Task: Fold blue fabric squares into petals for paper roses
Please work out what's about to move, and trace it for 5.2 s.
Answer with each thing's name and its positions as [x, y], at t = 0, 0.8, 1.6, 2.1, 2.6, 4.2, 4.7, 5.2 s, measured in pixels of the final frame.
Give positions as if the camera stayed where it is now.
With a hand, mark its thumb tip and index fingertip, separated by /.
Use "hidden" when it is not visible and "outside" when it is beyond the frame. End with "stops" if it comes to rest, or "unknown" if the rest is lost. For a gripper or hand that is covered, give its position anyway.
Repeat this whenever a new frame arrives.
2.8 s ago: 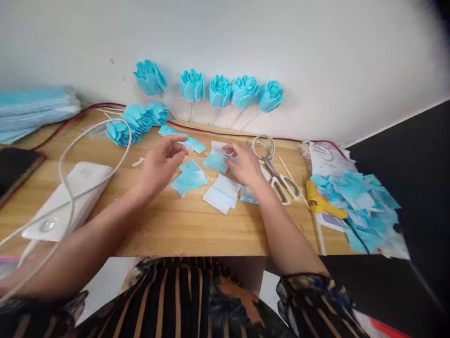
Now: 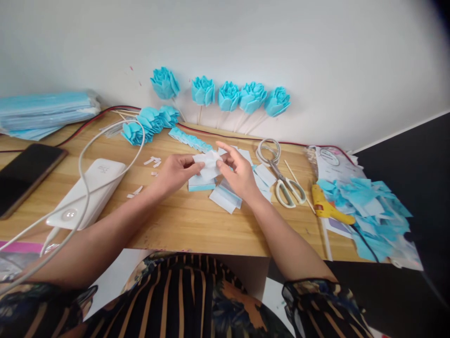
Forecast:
white fabric square: [208, 166] [193, 195] [186, 222] stops
left hand: [206, 165]/[203, 172] [184, 137]/[193, 152] [199, 159]/[199, 171] [201, 172]/[197, 180] [195, 166]/[199, 169] [174, 138]/[179, 117] [184, 139]/[190, 119] [193, 139]/[201, 119]
right hand: [218, 162]/[215, 143] [204, 185]/[191, 177] [273, 179]/[266, 170] [271, 202]/[261, 195] [246, 167]/[236, 160] [235, 168]/[227, 168] stops

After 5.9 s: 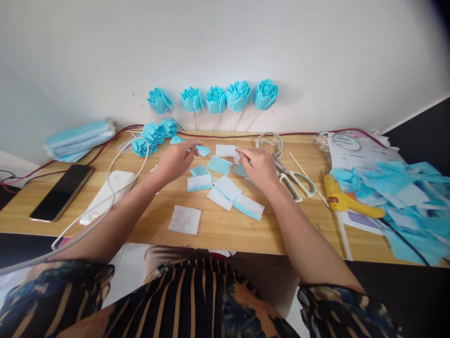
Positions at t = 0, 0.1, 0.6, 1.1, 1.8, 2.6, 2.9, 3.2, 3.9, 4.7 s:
blue fabric square: [220, 165] [220, 165] [220, 165] [220, 165] [226, 147] [225, 150] [225, 151] [225, 151] [221, 154] hidden
left hand: [190, 153]/[202, 146] [192, 153]/[203, 143] [223, 144]/[231, 131] [221, 151]/[231, 144] [218, 146]/[222, 139] [225, 142]/[222, 145] [225, 143]/[221, 145] [224, 144]/[222, 148] [201, 140]/[207, 135] [188, 173]/[198, 166]
right hand: [242, 153]/[234, 151] [246, 151]/[238, 148] [259, 145]/[251, 141] [255, 147]/[247, 144] [271, 143]/[263, 144] [266, 151]/[261, 158] [259, 156]/[252, 162] [254, 152]/[247, 157] [233, 152]/[229, 147] [211, 161]/[199, 155]

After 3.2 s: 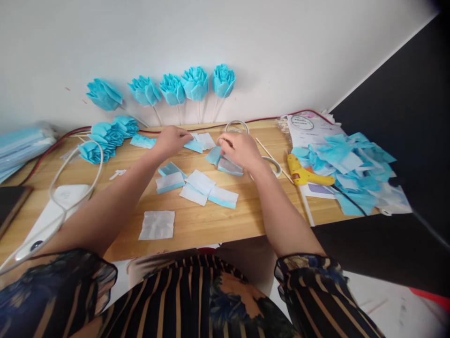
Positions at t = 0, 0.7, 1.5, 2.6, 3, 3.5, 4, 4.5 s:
blue fabric square: [194, 145] [189, 149] hidden [195, 154] stops
left hand: [191, 137]/[190, 142] [161, 136]/[168, 130] [153, 174]/[165, 165] [153, 183]/[163, 174] [155, 183]/[168, 178] [177, 196]/[189, 191] [156, 177]/[168, 170] [156, 178]/[161, 174]
right hand: [221, 142]/[216, 148] [201, 145]/[196, 140] [178, 157]/[165, 152] [195, 179]/[188, 175] [217, 177]/[208, 174] [209, 181]/[203, 176] [222, 187]/[218, 190] [167, 206]/[166, 206]

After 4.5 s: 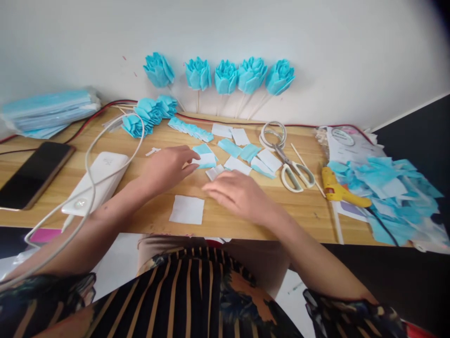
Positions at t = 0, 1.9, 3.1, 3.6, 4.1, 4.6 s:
left hand: [195, 163]/[198, 160] [184, 166]/[185, 169] [185, 172]/[185, 173] stops
right hand: [208, 193]/[203, 192] [244, 134]/[231, 122] [246, 144]/[231, 135] [260, 146]/[246, 139] [281, 156]/[265, 148] [272, 163]/[255, 159]

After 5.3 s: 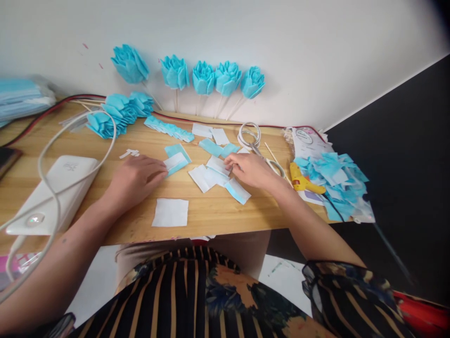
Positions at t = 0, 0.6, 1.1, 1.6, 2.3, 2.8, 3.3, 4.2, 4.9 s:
white and blue fabric square: [176, 162] [176, 162] [176, 162] [176, 162] [176, 162] [170, 168] [173, 161] [173, 154] [177, 152]
left hand: [166, 173]/[167, 175] [167, 172]/[167, 176] [167, 173]/[167, 175] [166, 173]/[168, 177] [165, 174]/[167, 178] [161, 182]/[160, 188] [165, 154]/[165, 157] [170, 140]/[166, 147] [163, 139]/[164, 145]
right hand: [236, 165]/[225, 165] [227, 173]/[216, 175] [206, 190]/[195, 195] [190, 179]/[176, 181] [193, 152]/[177, 144] [190, 153]/[172, 144] unknown

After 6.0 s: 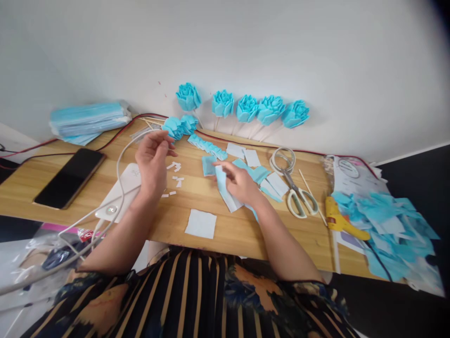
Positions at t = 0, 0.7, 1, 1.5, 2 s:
white and blue fabric square: [222, 180] [208, 184] stops
white-handled scissors: [294, 190] [294, 190] [294, 190] [297, 192] [305, 198]
left hand: [169, 141]/[169, 135] [179, 160]/[183, 154] [201, 187]/[205, 178] [222, 184]/[223, 178] [211, 169]/[215, 168]
right hand: [222, 177]/[212, 165] [247, 169]/[239, 151] [314, 194]/[309, 182] [301, 207]/[300, 193] [310, 212]/[307, 199]

